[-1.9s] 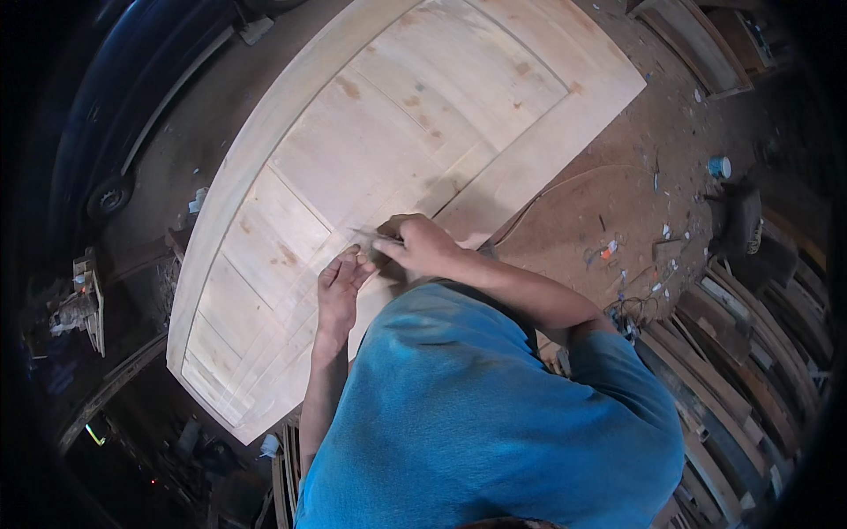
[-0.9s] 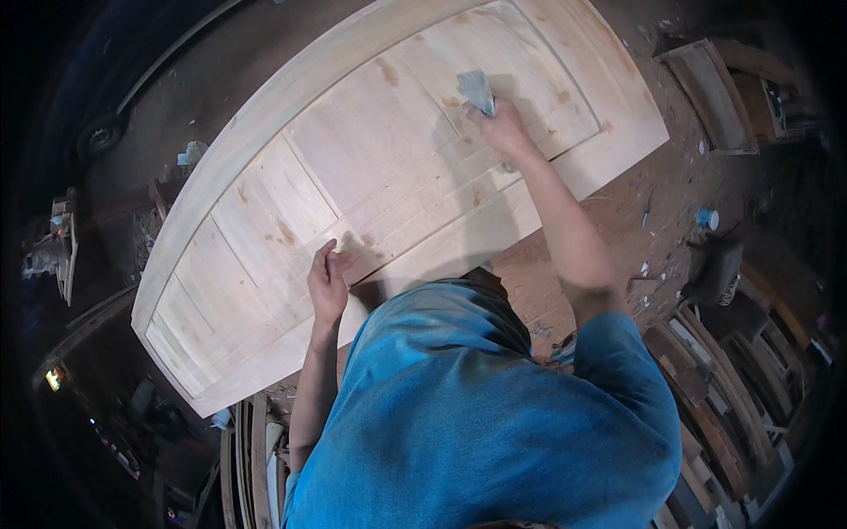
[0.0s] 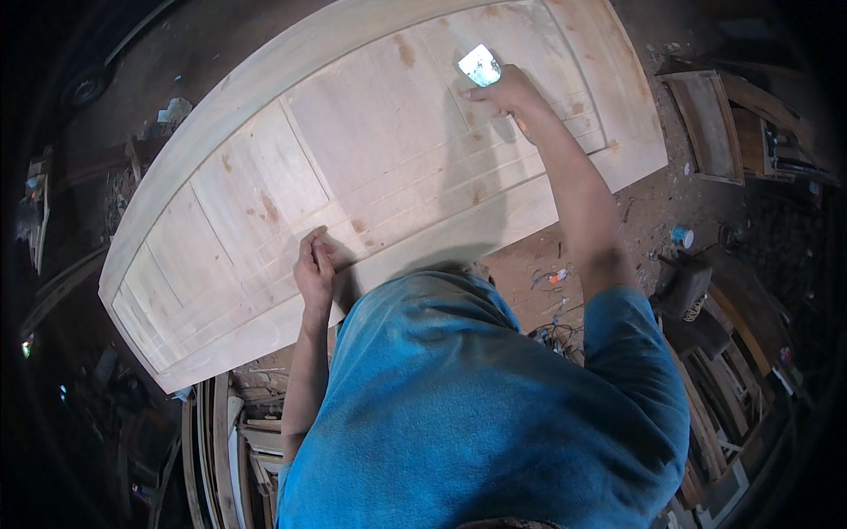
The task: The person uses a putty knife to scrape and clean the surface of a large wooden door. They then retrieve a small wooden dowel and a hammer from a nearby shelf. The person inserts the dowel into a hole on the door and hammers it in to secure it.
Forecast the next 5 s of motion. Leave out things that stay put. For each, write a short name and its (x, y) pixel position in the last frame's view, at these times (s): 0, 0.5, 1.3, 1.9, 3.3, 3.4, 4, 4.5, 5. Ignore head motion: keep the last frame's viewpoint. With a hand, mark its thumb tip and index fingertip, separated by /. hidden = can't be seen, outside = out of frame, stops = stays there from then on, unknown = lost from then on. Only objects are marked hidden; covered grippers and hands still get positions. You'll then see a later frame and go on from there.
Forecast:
putty knife with grey and orange handle: (492, 85) (501, 93) (512, 96) (540, 82) (412, 141) (366, 161) (315, 121) (320, 138) (321, 107)
left hand: (317, 241)/(322, 229) (316, 241)/(319, 229) (318, 237)/(320, 227) (318, 238)/(320, 227) (288, 235)/(289, 223) (271, 238)/(275, 223) (230, 265)/(238, 253) (227, 274)/(236, 264) (215, 285)/(223, 271)
right hand: (466, 97)/(483, 89) (473, 100)/(491, 95) (494, 112)/(480, 85) (513, 86)/(509, 58) (391, 130)/(399, 136) (350, 148)/(359, 146) (309, 124)/(313, 112) (307, 128)/(314, 121) (311, 109)/(318, 100)

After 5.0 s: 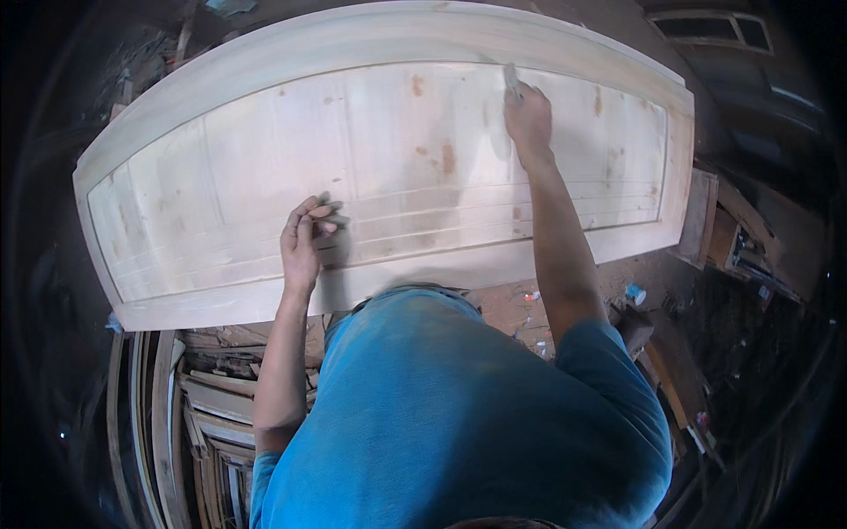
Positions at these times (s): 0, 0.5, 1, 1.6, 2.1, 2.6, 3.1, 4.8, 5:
putty knife with grey and orange handle: (516, 95) (404, 136) (368, 117) (411, 21) (402, 70) (396, 87) (450, 221) (562, 206) (595, 209)
left hand: (306, 213)/(317, 199) (301, 202)/(314, 205) (335, 153)/(330, 133) (370, 129)/(363, 99) (369, 129)/(363, 99) (345, 54)/(345, 42) (378, 15)/(381, 16) (273, 281)/(286, 280) (313, 286)/(320, 293)
right hand: (509, 92)/(513, 86) (393, 114)/(404, 112) (355, 94)/(366, 89) (406, 25)/(415, 12) (400, 67)/(403, 53) (384, 70)/(385, 90) (449, 205)/(439, 220) (563, 199)/(549, 204) (596, 208)/(584, 212)

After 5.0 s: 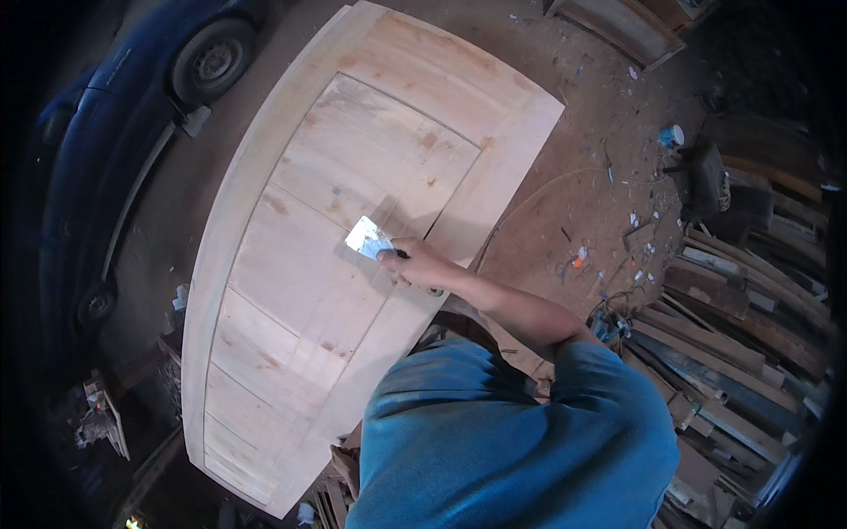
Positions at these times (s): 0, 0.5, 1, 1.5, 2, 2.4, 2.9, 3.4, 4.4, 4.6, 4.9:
putty knife with grey and orange handle: (390, 253) (401, 232) (394, 234) (444, 164) (429, 145) (357, 89) (351, 80) (353, 79) (340, 83) (376, 72) (467, 131)
left hand: (329, 444)/(341, 443) (337, 427)/(348, 430) (364, 444)/(372, 445) (379, 440)/(385, 442) (381, 436)/(387, 436) (376, 429)/(382, 430) (373, 425)/(382, 428) (375, 428)/(385, 430) (381, 432)/(394, 437) (374, 427)/(385, 428) (354, 430)/(368, 431)
right hand: (381, 257)/(388, 265) (391, 237)/(398, 239) (386, 242)/(388, 214) (446, 178)/(440, 150) (436, 155)/(423, 131) (369, 97)/(355, 86) (358, 91)/(353, 79) (363, 86)/(362, 80) (332, 98)/(333, 95) (380, 83)/(381, 81) (452, 125)/(457, 130)

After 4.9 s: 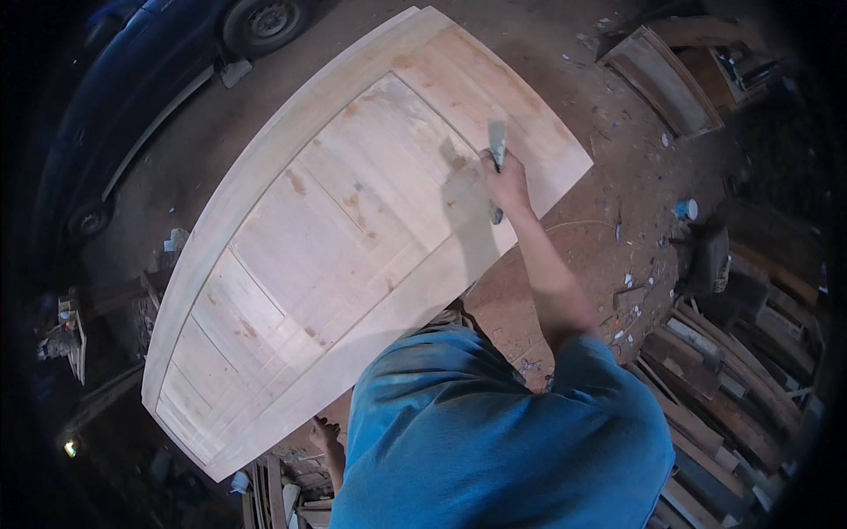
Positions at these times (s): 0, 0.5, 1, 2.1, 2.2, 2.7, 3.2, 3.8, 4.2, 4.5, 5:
putty knife with grey and orange handle: (498, 164) (489, 220) (463, 230) stops
left hand: (311, 415)/(325, 420) (258, 408)/(263, 405) (438, 177)/(430, 168) (515, 116)/(511, 95) (514, 116)/(510, 95) (513, 114)/(503, 91) (497, 84)/(484, 69) (487, 86)/(476, 71) (487, 85)/(479, 73) (491, 81)/(479, 72) (499, 84)/(481, 69)
right hand: (484, 153)/(487, 159) (476, 221)/(489, 206) (527, 102)/(541, 88) (516, 108)/(518, 111) (518, 106)/(518, 109) (518, 102)/(520, 108) (504, 93)/(511, 94) (502, 93)/(506, 97) (501, 93)/(508, 97) (519, 90)/(517, 95) (528, 97)/(525, 101)

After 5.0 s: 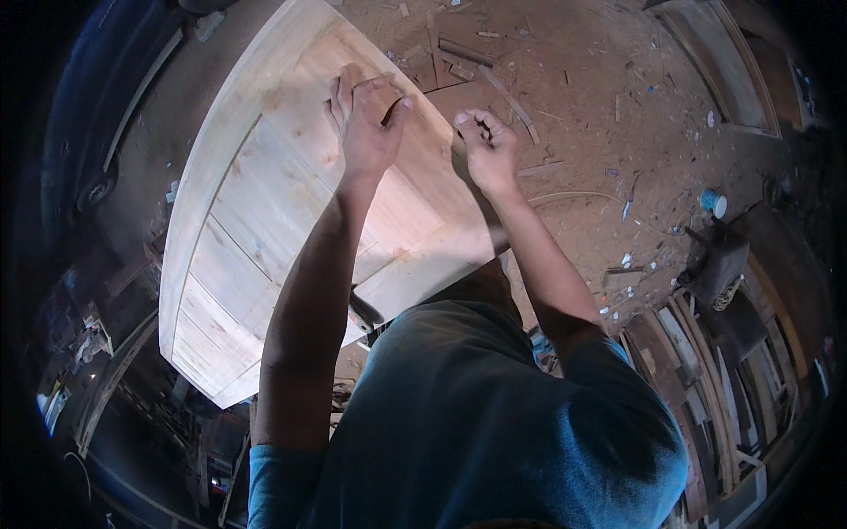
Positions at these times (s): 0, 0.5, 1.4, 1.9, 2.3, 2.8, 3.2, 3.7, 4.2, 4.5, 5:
left hand: (411, 102)/(386, 79) (427, 118)/(390, 79) (415, 110)/(380, 71) (360, 174)/(378, 175) (252, 360)/(284, 348) (271, 455)/(279, 441) (279, 480)/(271, 469) (262, 464)/(254, 450) (233, 449)/(231, 436) (218, 436)/(216, 426) (182, 415)/(179, 401)
right hand: (460, 116)/(458, 118) (455, 114)/(453, 116) (469, 112)/(467, 121) (402, 151)/(404, 154) (265, 353)/(269, 350) (262, 445)/(272, 439) (263, 471)/(273, 474) (257, 456)/(268, 458) (237, 439)/(243, 435) (221, 424)/(223, 419) (178, 404)/(179, 400)

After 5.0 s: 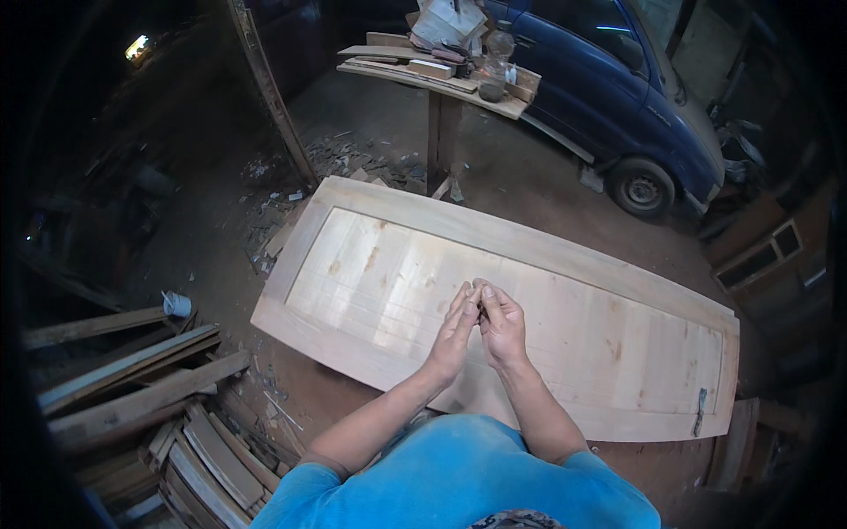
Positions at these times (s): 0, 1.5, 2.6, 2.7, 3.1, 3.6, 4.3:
left hand: (468, 303)/(483, 289) (385, 198)/(405, 210) (311, 368)/(350, 379) (302, 408)/(340, 387) (274, 496)/(286, 480) (239, 525)/(241, 509) outside
right hand: (488, 290)/(474, 286) (394, 216)/(392, 205) (378, 403)/(342, 392) (380, 410)/(328, 409) (319, 474)/(301, 494) outside/(255, 509) outside

